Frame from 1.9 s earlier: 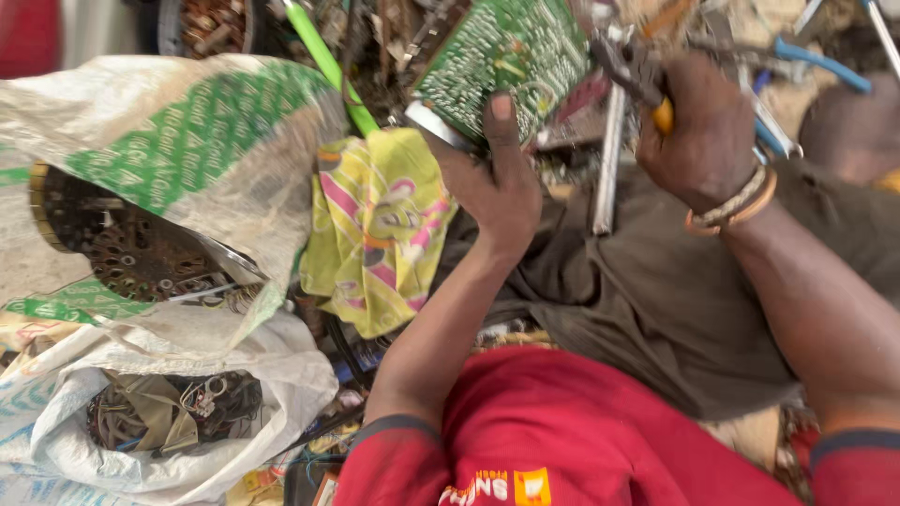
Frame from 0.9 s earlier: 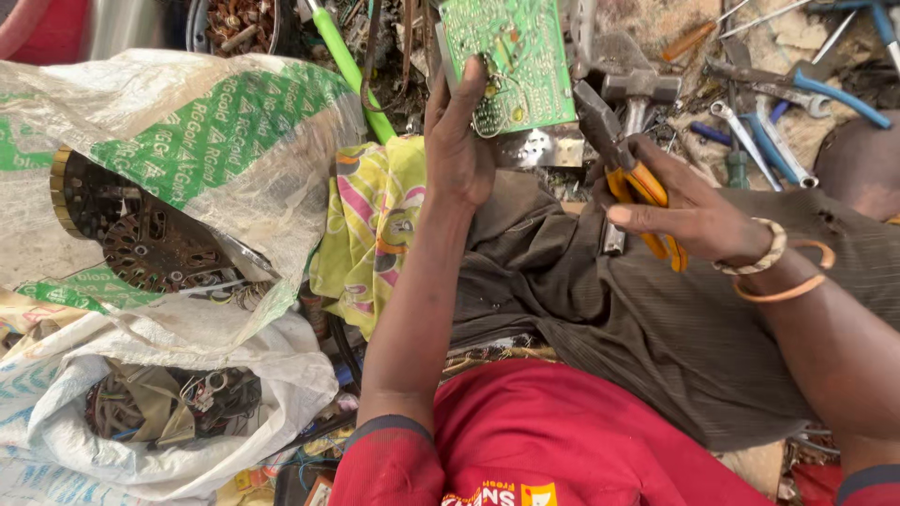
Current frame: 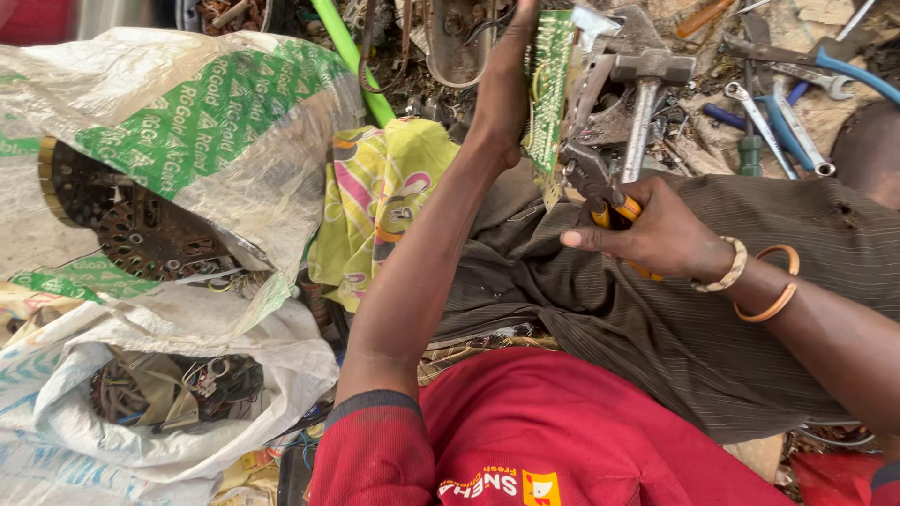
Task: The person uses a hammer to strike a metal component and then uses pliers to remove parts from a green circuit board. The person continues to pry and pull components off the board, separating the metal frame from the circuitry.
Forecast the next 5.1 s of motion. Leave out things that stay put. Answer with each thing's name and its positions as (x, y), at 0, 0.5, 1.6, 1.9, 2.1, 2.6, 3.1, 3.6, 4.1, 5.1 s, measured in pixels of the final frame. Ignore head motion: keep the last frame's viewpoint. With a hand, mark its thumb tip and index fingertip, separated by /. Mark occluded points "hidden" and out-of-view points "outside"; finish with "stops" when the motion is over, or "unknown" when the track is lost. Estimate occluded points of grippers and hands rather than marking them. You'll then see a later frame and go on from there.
green circuit board with perforated metal frame: (560, 96) (557, 93) (604, 87) (595, 81) (592, 58) (584, 74) (543, 89) (555, 85) (571, 106) (574, 124)
yellow-handled pliers: (613, 205) (609, 215) (646, 224) (657, 200) (700, 143) (684, 168) (672, 153) (714, 97) (696, 120) (679, 145)
left hand: (520, 16)/(558, 7) (530, 28)/(580, 40) (579, 23)/(638, 40) (538, 12)/(573, 26) (518, 23)/outside (588, 147)/outside (536, 165)/(526, 19) (584, 138)/(530, 51) (613, 155)/(563, 75) (585, 182)/(560, 83)
right hand: (570, 242)/(609, 245) (606, 268)/(596, 248) (626, 268)/(627, 261) (622, 239)/(628, 233) (644, 168)/(660, 170) (644, 197)/(653, 203) (648, 169)/(653, 177) (683, 117)/(704, 46) (661, 126)/(690, 106) (635, 127)/(675, 103)

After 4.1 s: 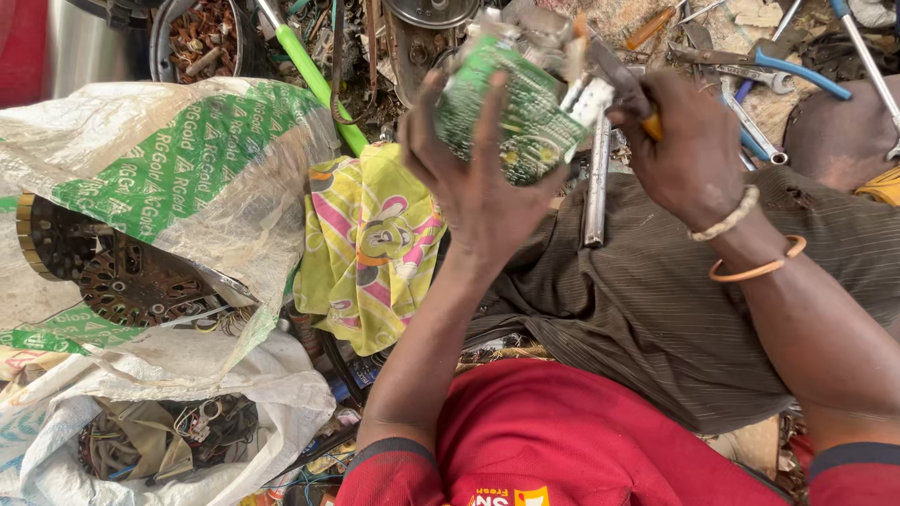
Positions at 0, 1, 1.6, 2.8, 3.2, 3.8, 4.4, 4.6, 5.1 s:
green circuit board with perforated metal frame: (515, 110) (526, 127) (510, 137) (513, 150) (535, 170) (497, 145) (467, 145) (464, 143) (468, 131)
yellow-handled pliers: (641, 112) (637, 135) (663, 94) (653, 106) (633, 129) (629, 154) (670, 92) (693, 66) (634, 106)
blue-handled metal snips: (759, 60) (759, 60) (759, 60) (759, 60) (759, 60) (759, 60) (759, 60) (759, 60) (782, 72)
left hand: (565, 152)/(497, 81) (546, 182)/(506, 90) (534, 180)/(466, 96) (528, 203)/(496, 114) (543, 239)/(535, 127) (525, 196)/(474, 99) (503, 176)/(424, 100) (491, 178)/(416, 106) (508, 176)/(416, 96)
right hand: (610, 121)/(634, 100) (585, 124)/(618, 98) (619, 95)/(646, 86) (591, 134)/(630, 91) (588, 169)/(613, 118) (617, 162)/(620, 151) (635, 111)/(651, 100) (654, 76)/(670, 55) (726, 103)/(745, 60)

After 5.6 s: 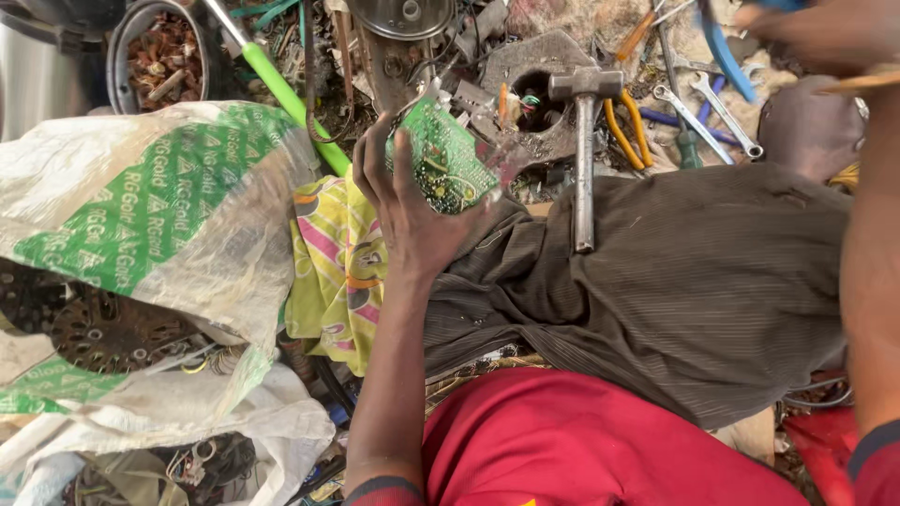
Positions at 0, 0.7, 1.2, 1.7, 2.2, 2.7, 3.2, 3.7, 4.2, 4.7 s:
green circuit board with perforated metal frame: (447, 155) (467, 121) (476, 122) (486, 123) (482, 121) (488, 128) (478, 139) (561, 180) (542, 161) (503, 169)
blue-handled metal snips: (731, 28) (592, 169) (586, 164) (578, 150) (575, 159) (576, 167) (567, 161) (676, 130) (722, 118) (751, 70)
left hand: (487, 188)/(400, 133) (507, 163)/(434, 95) (510, 155)/(454, 93) (520, 162)/(450, 93) (519, 164)/(430, 91) (525, 172)/(445, 86) (517, 193)/(438, 92) (570, 253)/(545, 111) (560, 216)/(493, 99) (482, 218)/(482, 168)
right hand: (731, 56)/(735, 39) (573, 195)/(562, 138) (564, 184)/(563, 122) (562, 172)/(568, 114) (562, 167)/(577, 116) (558, 174)/(586, 175) (578, 192)/(585, 193) (596, 164)/(595, 107) (632, 120)/(647, 95) (669, 80)/(684, 56)

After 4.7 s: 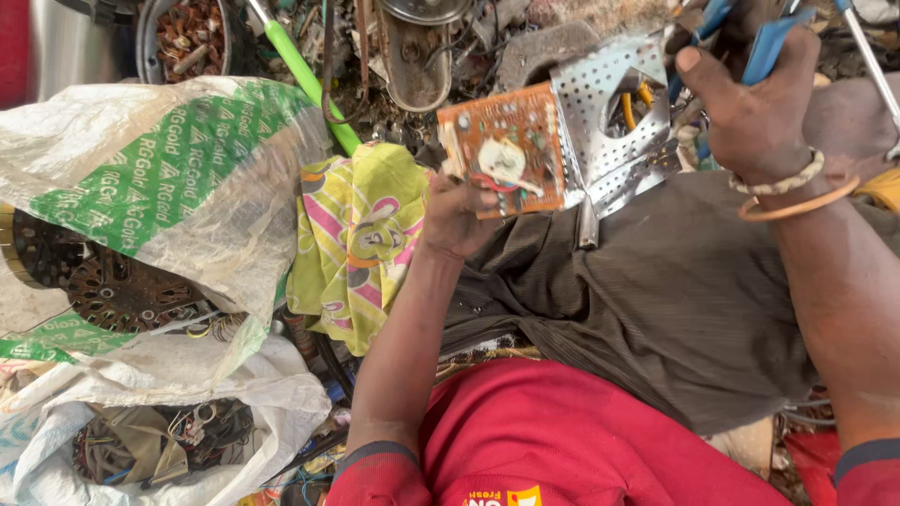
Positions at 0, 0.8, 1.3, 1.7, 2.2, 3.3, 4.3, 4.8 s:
green circuit board with perforated metal frame: (513, 148) (413, 61) (416, 66) (423, 69) (411, 83) (457, 116) (560, 151) (470, 89)
blue-handled metal snips: (745, 21) (574, 150) (567, 154) (567, 152) (587, 104) (579, 153) (647, 112) (591, 143)
left hand: (489, 196)/(492, 146) (389, 92)/(404, 71) (405, 101)/(406, 78) (415, 101)/(412, 80) (405, 110)/(400, 94) (469, 129)/(451, 106) (540, 168)/(524, 123) (467, 104)/(460, 78)
right hand: (685, 62)/(703, 39) (577, 197)/(580, 181) (563, 198)/(573, 174) (560, 196)/(569, 173) (596, 138)/(620, 85) (573, 195)/(590, 190) (590, 177)/(613, 135) (599, 204)/(603, 178)

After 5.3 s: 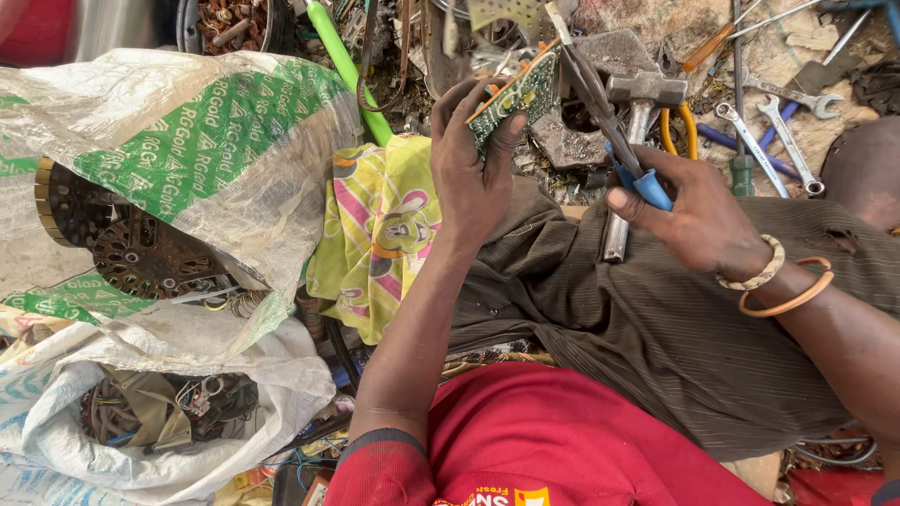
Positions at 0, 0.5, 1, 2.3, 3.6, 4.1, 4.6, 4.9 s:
green circuit board with perforated metal frame: (517, 93) (518, 107) (529, 96) (502, 112) (489, 132) (488, 137) (476, 121) (589, 156)
blue-handled metal snips: (622, 148) (622, 153) (659, 127) (618, 181) (614, 183) (613, 187) (658, 158) (747, 140)
left hand: (521, 121)/(493, 81) (517, 128)/(503, 98) (530, 129)/(502, 94) (506, 137)/(488, 109) (483, 143)/(471, 113) (491, 153)/(482, 125) (473, 139)/(487, 119) (559, 193)/(594, 174)
right hand: (607, 202)/(630, 159) (613, 191)/(632, 198) (632, 167)/(687, 113) (618, 216)/(603, 226) (611, 222)/(625, 216) (609, 220)/(619, 224) (628, 195)/(637, 160) (667, 169)/(682, 147)

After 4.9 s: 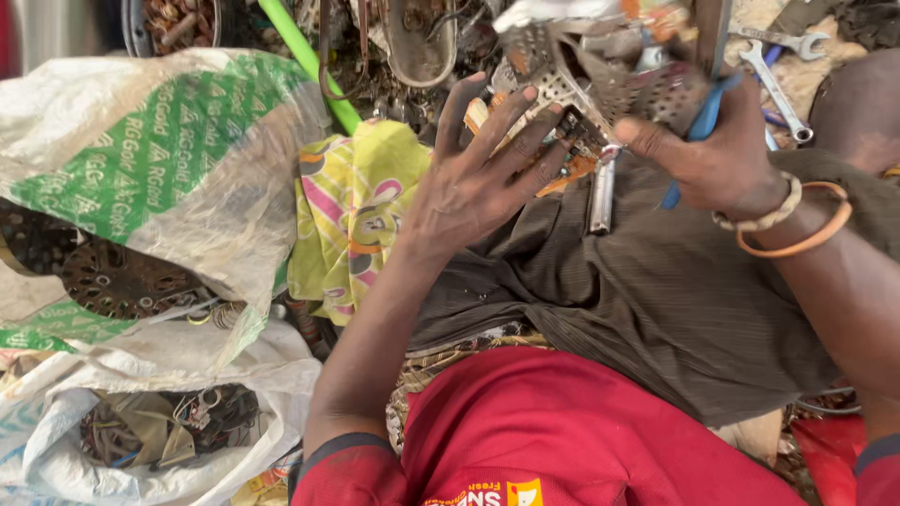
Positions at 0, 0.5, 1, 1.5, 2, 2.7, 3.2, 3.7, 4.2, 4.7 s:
green circuit board with perforated metal frame: (548, 124) (556, 129) (549, 118) (539, 115) (407, 87) (422, 88) (416, 98) (416, 80) (431, 95) (426, 84)
blue-handled metal snips: (707, 87) (707, 116) (794, 74) (711, 135) (631, 100) (598, 111) (607, 116) (594, 118) (585, 133) (564, 155)
left hand: (523, 166)/(555, 142) (567, 161)/(553, 122) (544, 176)/(528, 121) (552, 135)/(530, 102) (416, 94)/(409, 82) (443, 104)/(409, 81) (429, 158)/(420, 141) (429, 118)/(416, 112) (452, 100)/(450, 90) (451, 106)/(454, 94)
right hand: (629, 128)/(643, 103) (656, 115)/(668, 109) (724, 69)/(753, 39) (655, 112)/(701, 95) (610, 138)/(652, 68) (611, 144)/(636, 83) (605, 156)/(616, 83) (591, 174)/(594, 116) (579, 164)/(592, 169) (558, 184)/(568, 182)

